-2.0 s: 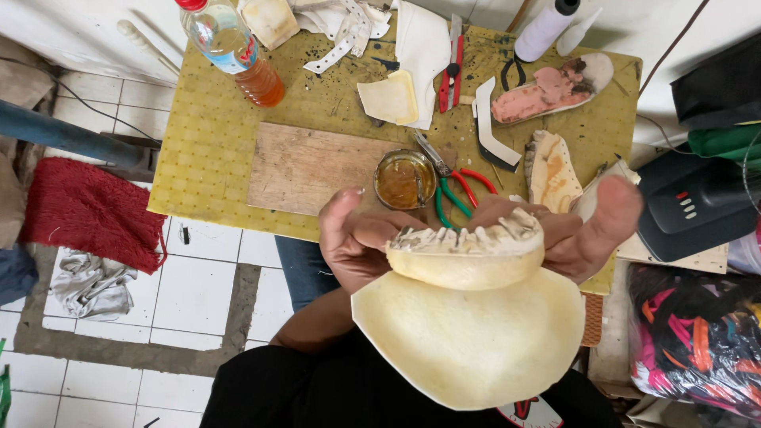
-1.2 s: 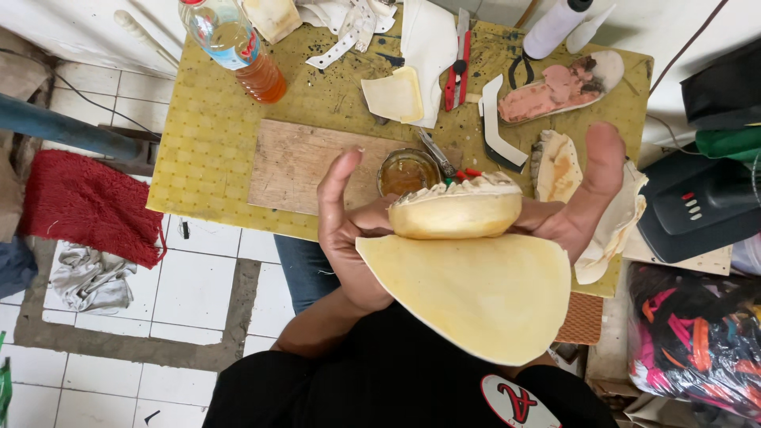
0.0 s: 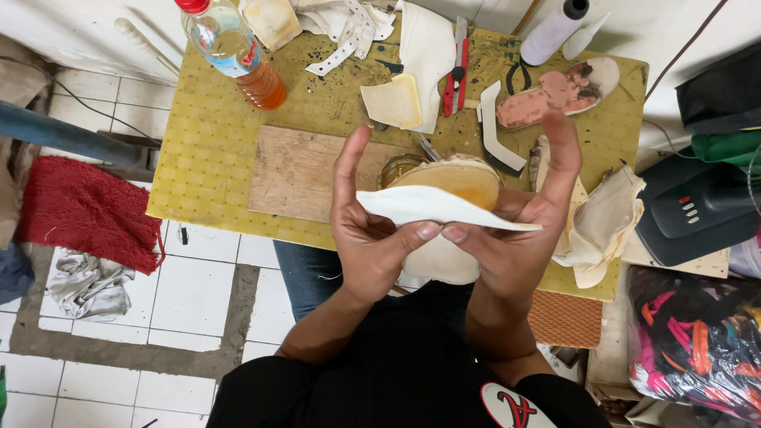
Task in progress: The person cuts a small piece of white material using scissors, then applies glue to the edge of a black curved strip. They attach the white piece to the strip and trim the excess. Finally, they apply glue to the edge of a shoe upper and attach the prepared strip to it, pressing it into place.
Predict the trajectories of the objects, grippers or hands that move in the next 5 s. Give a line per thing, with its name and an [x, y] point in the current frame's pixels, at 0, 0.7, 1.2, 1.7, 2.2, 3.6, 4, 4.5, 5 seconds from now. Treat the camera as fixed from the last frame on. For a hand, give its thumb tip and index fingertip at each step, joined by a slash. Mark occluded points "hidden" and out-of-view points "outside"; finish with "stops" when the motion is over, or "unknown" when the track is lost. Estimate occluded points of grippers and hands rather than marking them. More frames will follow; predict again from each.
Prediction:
white shoe upper with tongue and pleated toe lining: [445, 212] [443, 220] [455, 222] [454, 250] [466, 291] [466, 276] [443, 241] [449, 227] [422, 226]
left hand: [434, 232]/[364, 139] [430, 244]/[380, 156] [437, 253]/[373, 155] [431, 272]/[377, 159] [411, 278]/[375, 199] [456, 312]/[392, 237] [359, 303]/[414, 281] [431, 296]/[448, 287] [377, 247]/[378, 187]
right hand: [451, 226]/[553, 130] [452, 240]/[568, 139] [469, 245]/[582, 142] [483, 217]/[578, 157] [534, 258]/[599, 177] [490, 278]/[560, 193] [516, 313]/[591, 181] [536, 319]/[502, 187] [532, 304]/[445, 188]

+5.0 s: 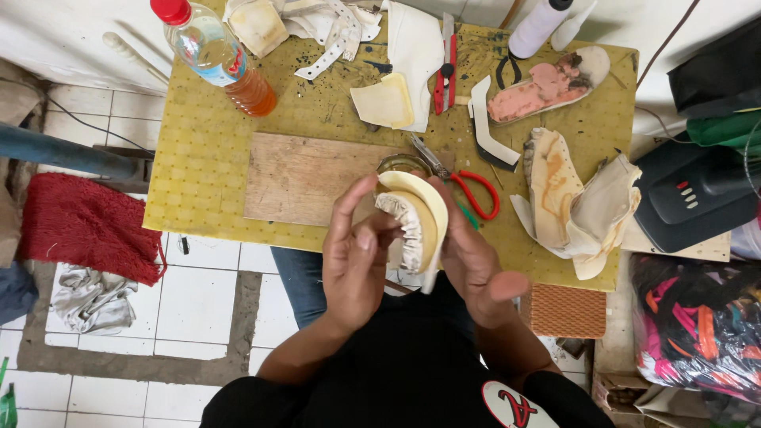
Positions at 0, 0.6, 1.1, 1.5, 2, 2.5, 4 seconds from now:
white shoe upper with tongue and pleated toe lining: [413, 226] [392, 213] [387, 219] [389, 214] [419, 247] [413, 265] [409, 297]
left hand: [369, 249]/[369, 188] [409, 250]/[337, 193] [415, 280]/[343, 219] [413, 284]/[343, 227] [402, 341]/[449, 337] [386, 359]/[440, 364] [390, 304]/[405, 212]
right hand: [524, 300]/[434, 186] [506, 335]/[408, 202] [459, 297]/[400, 215] [439, 328]/[407, 230] [444, 271]/[434, 267] [427, 297]/[467, 297] [440, 326]/[422, 291]

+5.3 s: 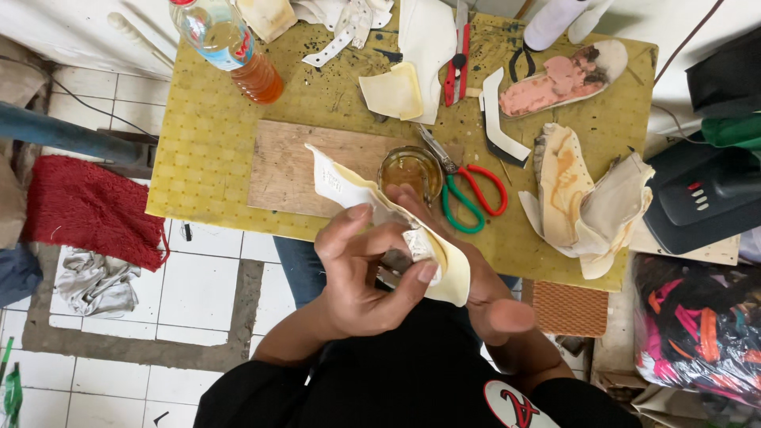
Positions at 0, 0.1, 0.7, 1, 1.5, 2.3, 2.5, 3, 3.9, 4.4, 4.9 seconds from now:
white shoe upper with tongue and pleated toe lining: [402, 228] [404, 226] [391, 216] [384, 211] [389, 210] [373, 216] [366, 218] [387, 220] [415, 220] [411, 239] [417, 239]
left hand: [427, 270]/[369, 221] [427, 269]/[370, 223] [430, 267]/[363, 229] [429, 264]/[381, 234] [427, 274]/[405, 268] [424, 281]/[413, 296] [428, 299]/[417, 296] [427, 294]/[437, 336] [443, 320]/[452, 331] [421, 325]/[444, 349] [416, 350]/[431, 348]
right hand: [531, 323]/[407, 210] [531, 325]/[407, 211] [433, 269]/[413, 224] [438, 324]/[417, 231] [556, 334]/[423, 219] [465, 413]/[431, 252] [455, 415]/[430, 259] [515, 393]/[431, 247] [481, 313]/[463, 237] [455, 267]/[436, 274] [431, 283]/[425, 271]

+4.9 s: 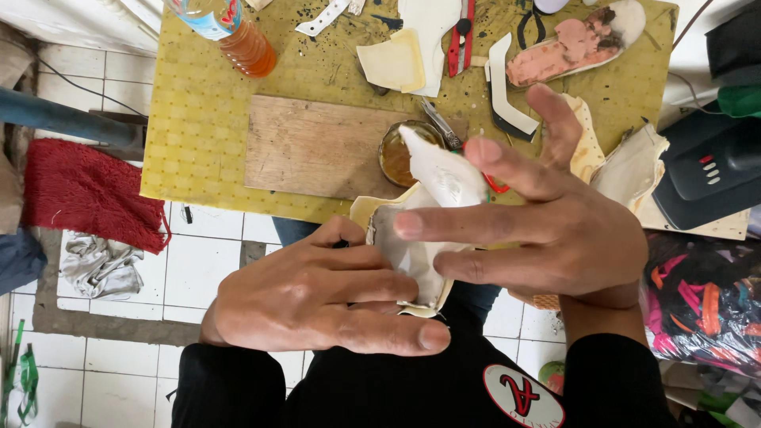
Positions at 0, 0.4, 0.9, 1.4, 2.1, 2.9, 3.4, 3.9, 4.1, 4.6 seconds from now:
white shoe upper with tongue and pleated toe lining: [422, 220] [421, 222] [403, 196] [396, 188] [381, 193] [400, 212] [398, 227] [393, 218] [396, 217] [406, 215]
left hand: [421, 336]/[439, 336] [422, 333]/[444, 332] [416, 266]/[403, 203] [399, 218]/[335, 171] [405, 224]/[317, 206] [417, 256]/[313, 214] [431, 259]/[317, 254] [429, 262]/[313, 230] [421, 253]/[321, 218] [415, 244]/[322, 196]
right hand: [437, 267]/[430, 253] [448, 293]/[437, 287] [448, 231]/[451, 187] [423, 255]/[413, 174] [421, 229]/[433, 207] [432, 258]/[428, 208] [438, 256]/[450, 236] [436, 261]/[438, 190] [430, 253]/[427, 192] [427, 253]/[425, 202]

